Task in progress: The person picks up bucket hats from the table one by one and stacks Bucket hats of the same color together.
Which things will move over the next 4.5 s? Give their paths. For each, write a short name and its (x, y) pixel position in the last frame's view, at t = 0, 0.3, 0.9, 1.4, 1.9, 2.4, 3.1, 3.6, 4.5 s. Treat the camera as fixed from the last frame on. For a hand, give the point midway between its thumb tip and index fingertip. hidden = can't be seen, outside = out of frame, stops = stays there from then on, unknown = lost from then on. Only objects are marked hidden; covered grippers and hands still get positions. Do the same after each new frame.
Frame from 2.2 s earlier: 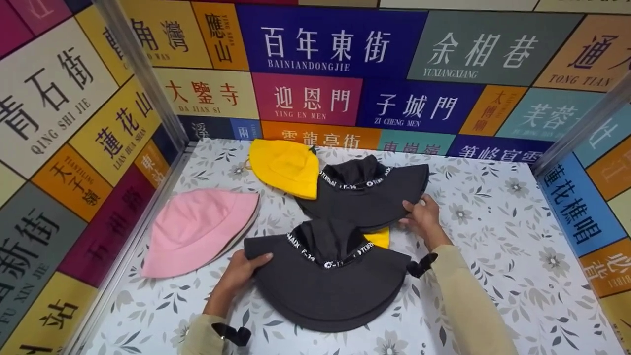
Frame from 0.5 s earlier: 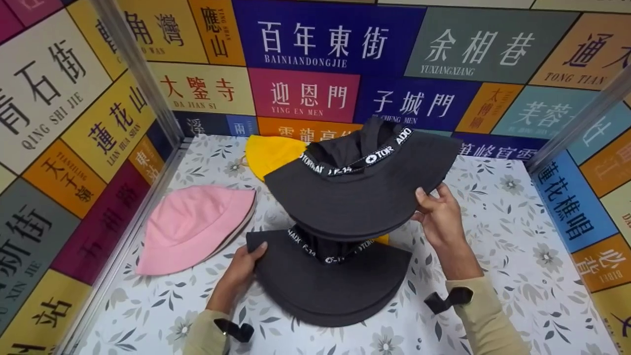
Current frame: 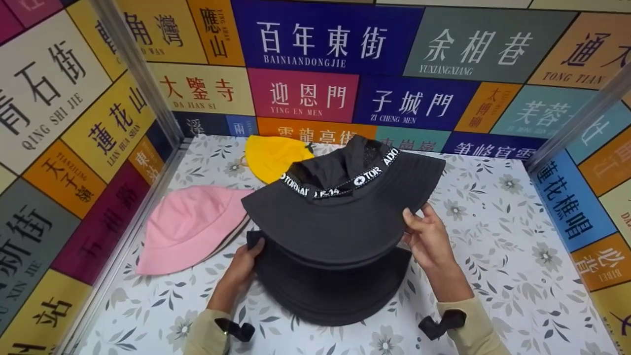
black bucket hat with white lettering: (345, 202) (332, 225) (334, 240) (331, 247) (328, 250) (327, 252) (327, 253) (328, 256) (333, 255)
black bucket hat with white lettering: (328, 288) (329, 301) (328, 306) (326, 300) (326, 301) (325, 302) (326, 302) (326, 305) (330, 306)
left hand: (274, 236) (269, 235) (263, 227) (256, 220) (268, 222) (276, 230) stops
right hand: (411, 201) (400, 219) (396, 241) (392, 249) (392, 258) (410, 251) (398, 233) stops

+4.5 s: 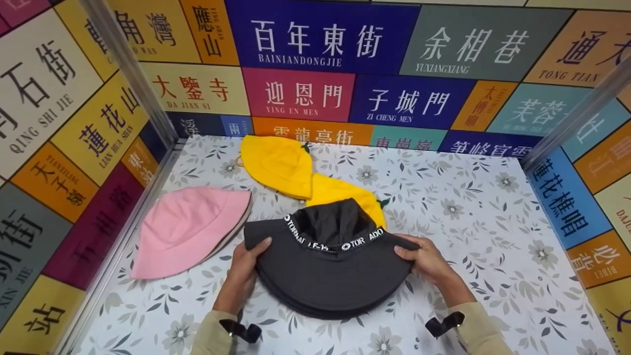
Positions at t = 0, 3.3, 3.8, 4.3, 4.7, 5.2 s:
black bucket hat with white lettering: (330, 256) hidden (481, 207) stops
black bucket hat with white lettering: (328, 308) hidden (458, 228) stops
yellow bucket hat with green sprout: (349, 197) (349, 197) (347, 220) (351, 221) (355, 223) (364, 231)
left hand: (276, 230) (328, 205) (325, 208) (329, 212) (330, 211) (335, 216)

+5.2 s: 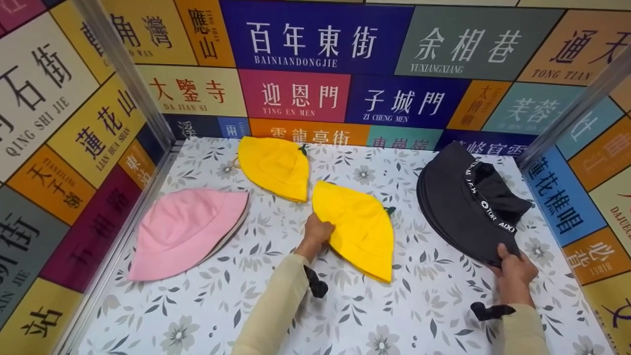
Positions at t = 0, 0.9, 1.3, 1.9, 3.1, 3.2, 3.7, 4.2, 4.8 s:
yellow bucket hat with green sprout: (356, 228) (357, 228) (358, 227) (367, 218) (372, 225) (369, 229) (366, 238) (363, 246) (361, 249)
left hand: (332, 216) (330, 213) (333, 216) (344, 209) (340, 205) (335, 205) (318, 208) (314, 224) (311, 228)
right hand: (513, 239) (521, 238) (505, 232) (431, 231) (411, 245) (412, 247) (412, 253) (411, 256) (411, 258)

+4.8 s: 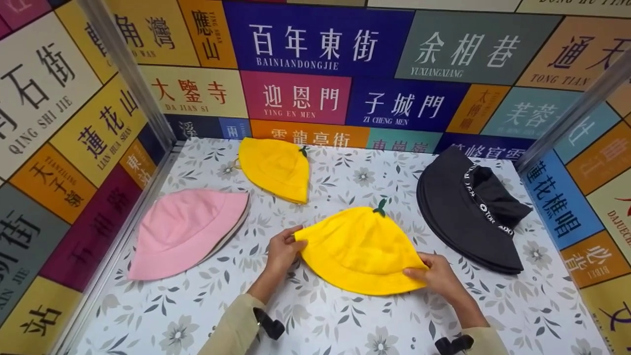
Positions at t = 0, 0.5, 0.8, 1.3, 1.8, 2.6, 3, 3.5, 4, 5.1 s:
yellow bucket hat with green sprout: (361, 250) (362, 253) (362, 254) (363, 255) (363, 256) (362, 261) stops
yellow bucket hat with green sprout: (275, 170) (275, 170) (275, 170) (275, 170) (275, 170) (277, 167) (278, 167) (275, 170) (273, 173) (290, 187)
left hand: (310, 229) (304, 231) (296, 224) (278, 199) (280, 188) (290, 187) (290, 187) (283, 186) (285, 188) (296, 196)
right hand: (410, 260) (410, 261) (411, 263) (411, 265) (412, 266) stops

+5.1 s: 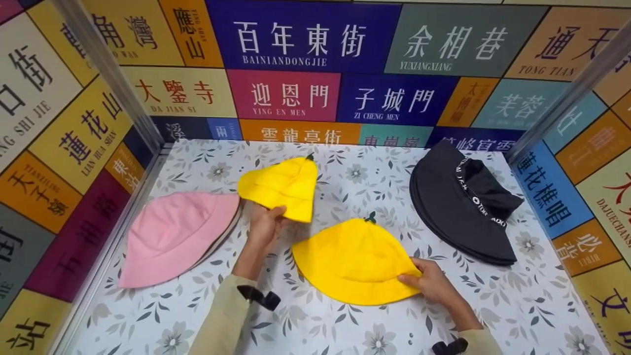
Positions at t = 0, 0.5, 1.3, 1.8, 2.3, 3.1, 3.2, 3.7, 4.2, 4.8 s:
yellow bucket hat with green sprout: (356, 261) (358, 262) (360, 267) (330, 263) (322, 262) (332, 273) (332, 273) (329, 278) (334, 279) (340, 279)
yellow bucket hat with green sprout: (281, 187) (299, 200) (333, 219) (355, 240) (357, 242) (357, 242) (356, 243) (350, 245) stops
left hand: (288, 196) (314, 213) (354, 235) (379, 256) (388, 266) (316, 220) (313, 223) (305, 245) (302, 248) (291, 222)
right hand: (404, 266) (401, 264) (399, 255) (403, 243) (401, 240) (395, 250) (396, 249) stops

